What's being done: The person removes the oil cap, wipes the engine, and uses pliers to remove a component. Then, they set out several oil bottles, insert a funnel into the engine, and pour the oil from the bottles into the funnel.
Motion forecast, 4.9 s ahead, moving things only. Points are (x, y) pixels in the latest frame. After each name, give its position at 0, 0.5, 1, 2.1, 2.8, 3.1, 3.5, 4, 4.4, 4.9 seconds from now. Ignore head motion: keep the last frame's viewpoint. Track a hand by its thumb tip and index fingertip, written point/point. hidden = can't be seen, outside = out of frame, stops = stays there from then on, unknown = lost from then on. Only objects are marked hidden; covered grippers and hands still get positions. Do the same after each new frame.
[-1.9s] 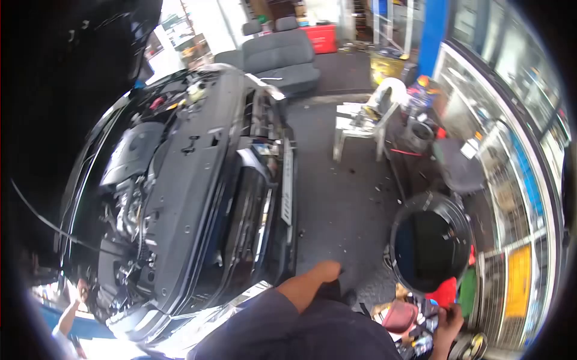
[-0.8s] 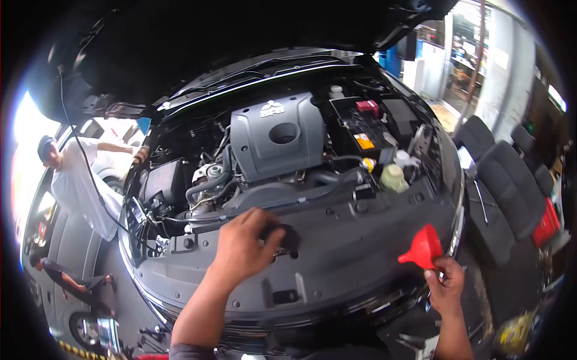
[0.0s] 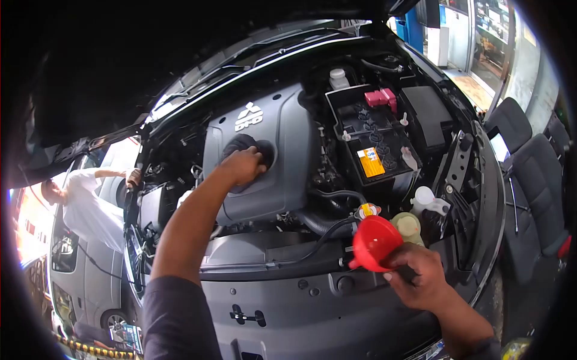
red plastic funnel: (376, 243) (354, 245) (352, 244) (310, 328) (332, 330) (345, 319) stops
dark grey rag: (238, 155) (240, 152) (238, 171) (246, 174) hidden hidden hidden hidden hidden (225, 220)
left hand: (263, 164)/(258, 158) (266, 167)/(258, 164) (264, 167)/(260, 161) (263, 153)/(260, 149) (250, 145)/(252, 145) (294, 163)/(297, 152) (354, 224)/(359, 207) (298, 291)/(297, 269) (223, 355)/(205, 336) (182, 292)/(174, 274)
right hand: (386, 274)/(392, 265) (363, 271)/(361, 262) (362, 269)/(360, 262) (338, 345)/(338, 339) outside/(341, 350) outside outside outside outside unknown

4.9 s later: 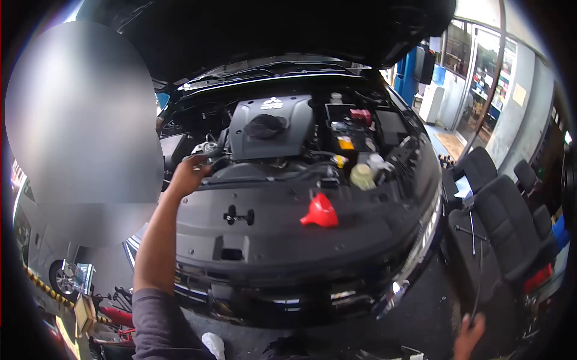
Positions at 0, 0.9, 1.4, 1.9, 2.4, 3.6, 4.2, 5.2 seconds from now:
dark grey rag: (267, 126) (261, 123) (263, 124) (263, 126) (264, 129) (268, 148) (219, 255) (219, 255)
long-nose pliers: (477, 292) (297, 114) (297, 118) (298, 120) (296, 116) (252, 240) (252, 231) (267, 232)
black oil filler cap: hidden hidden hidden hidden hidden (269, 127) (269, 127) (280, 129)
left hand: (209, 168)/(206, 159) (271, 129)/(274, 129) (277, 130)/(277, 128) (279, 130)/(275, 130) (279, 131)/(273, 129) (254, 120)/(247, 120) (212, 165)/(211, 159) (278, 130)/(277, 123)
right hand: (468, 316)/(473, 312) (311, 111)/(312, 106) (309, 115)/(311, 110) (319, 109)/(311, 106) (312, 98)/(303, 96) (262, 234)/(275, 223) (265, 228)/(271, 213) (322, 216)/(328, 207)

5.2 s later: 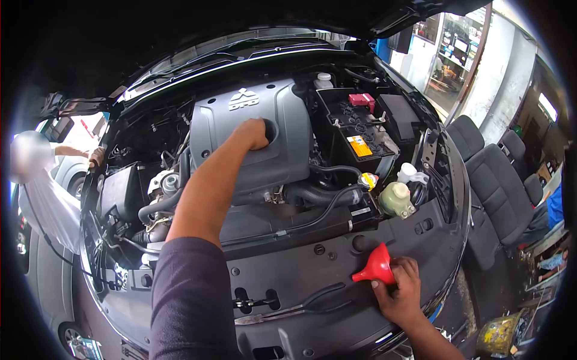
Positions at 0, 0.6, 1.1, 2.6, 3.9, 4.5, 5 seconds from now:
red plastic funnel: (376, 266) (376, 266) (376, 266) (376, 267) (253, 136) stops
dark grey rag: (225, 311) (225, 311) (225, 311) (225, 311) (225, 311) (180, 296) (175, 295)
black oil filler cap: (265, 137) (260, 139) (265, 136) (249, 127) (175, 314) (187, 311) (191, 316)
left hand: (262, 140)/(257, 128) (259, 148)/(257, 142) (264, 141)/(261, 138) (246, 134)/(240, 116) (175, 323)/(168, 301) (184, 325)/(167, 299) (183, 318)/(172, 308)
right hand: (377, 282)/(386, 271) (375, 282)/(386, 271) (375, 281)/(386, 272) (378, 283)/(386, 272) (268, 139)/(262, 137) (465, 301)/(467, 292) (461, 327)/(461, 321)

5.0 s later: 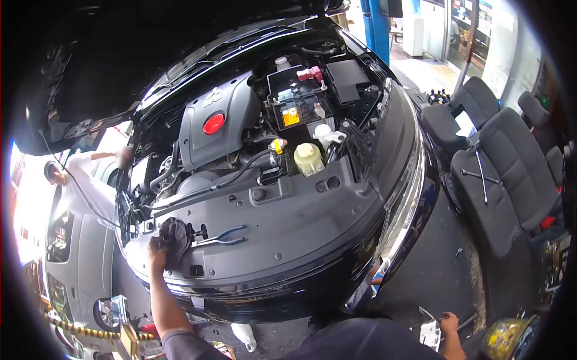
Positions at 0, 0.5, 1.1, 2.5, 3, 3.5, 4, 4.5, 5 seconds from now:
dark grey rag: (175, 241) (187, 180) (296, 111) hidden hidden hidden hidden hidden hidden
black oil filler cap: (166, 242) (175, 176) (285, 102) hidden hidden hidden hidden hidden hidden
black oil bottle with orange cap: hidden hidden hidden hidden (438, 107) (438, 107) (438, 107) (437, 105) (430, 86)
left hand: (165, 247)/(160, 240) (177, 180)/(174, 175) (281, 110)/(275, 108) (445, 206)/(439, 210) (440, 133)/(435, 142) (419, 99)/(417, 107) (385, 73)/(384, 75) (407, 73)/(406, 75) (433, 81)/(436, 78)
right hand: (440, 321)/(443, 314) (436, 312)/(440, 306) (442, 327)/(443, 325) (497, 183)/(493, 186) (479, 118)/(476, 121) (460, 89)/(456, 92) (442, 84)/(442, 87) (437, 99)/(441, 100) (436, 77)/(438, 79)

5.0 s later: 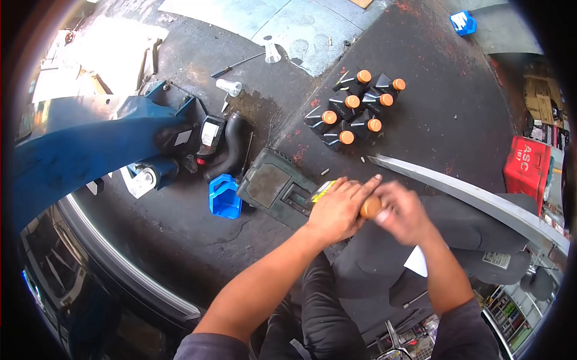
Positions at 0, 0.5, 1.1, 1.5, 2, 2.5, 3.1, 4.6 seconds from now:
black oil bottle with orange cap: (335, 196) (286, 220) (249, 227) (233, 233) (287, 309) (267, 297) (263, 314) (263, 345)
black oil bottle with orange cap: (337, 138) (337, 144) (307, 205) (271, 192) (347, 290) (317, 273) (305, 291) (280, 319)
black oil bottle with orange cap: (320, 119) (320, 119) (317, 119) (325, 203) hidden hidden hidden outside
black oil bottle with orange cap: (343, 104) (343, 104) (343, 104) (343, 104) (343, 104) (343, 104) (326, 124) (279, 223)
left hand: (357, 212)/(369, 177) (321, 210)/(320, 181) (305, 230)/(306, 205) (273, 221)/(266, 198) (345, 321)/(352, 300) (327, 316)/(329, 293) (310, 332)/(307, 312) (285, 359)/(269, 346)
right hand: (374, 203)/(378, 185) (340, 154)/(350, 143) (321, 126)/(327, 109) (332, 228)/(339, 205) outside/(306, 352) (360, 127)/(366, 114) (338, 138)/(331, 128) (281, 234)/(275, 229)

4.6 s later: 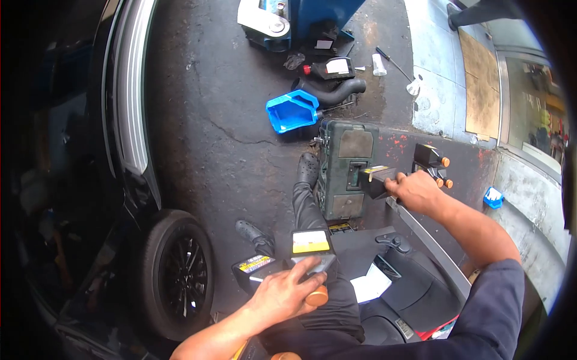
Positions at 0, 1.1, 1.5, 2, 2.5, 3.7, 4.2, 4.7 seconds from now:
black oil bottle with orange cap: (255, 273) outside outside outside outside outside hidden hidden
black oil bottle with orange cap: (312, 255) outside outside outside outside outside outside outside
black oil bottle with orange cap: (261, 353) outside outside outside outside outside outside outside
black oil bottle with orange cap: (378, 181) hidden hidden outside outside outside outside (107, 358)
left hand: (310, 303)/(324, 278) outside outside outside outside outside outside outside

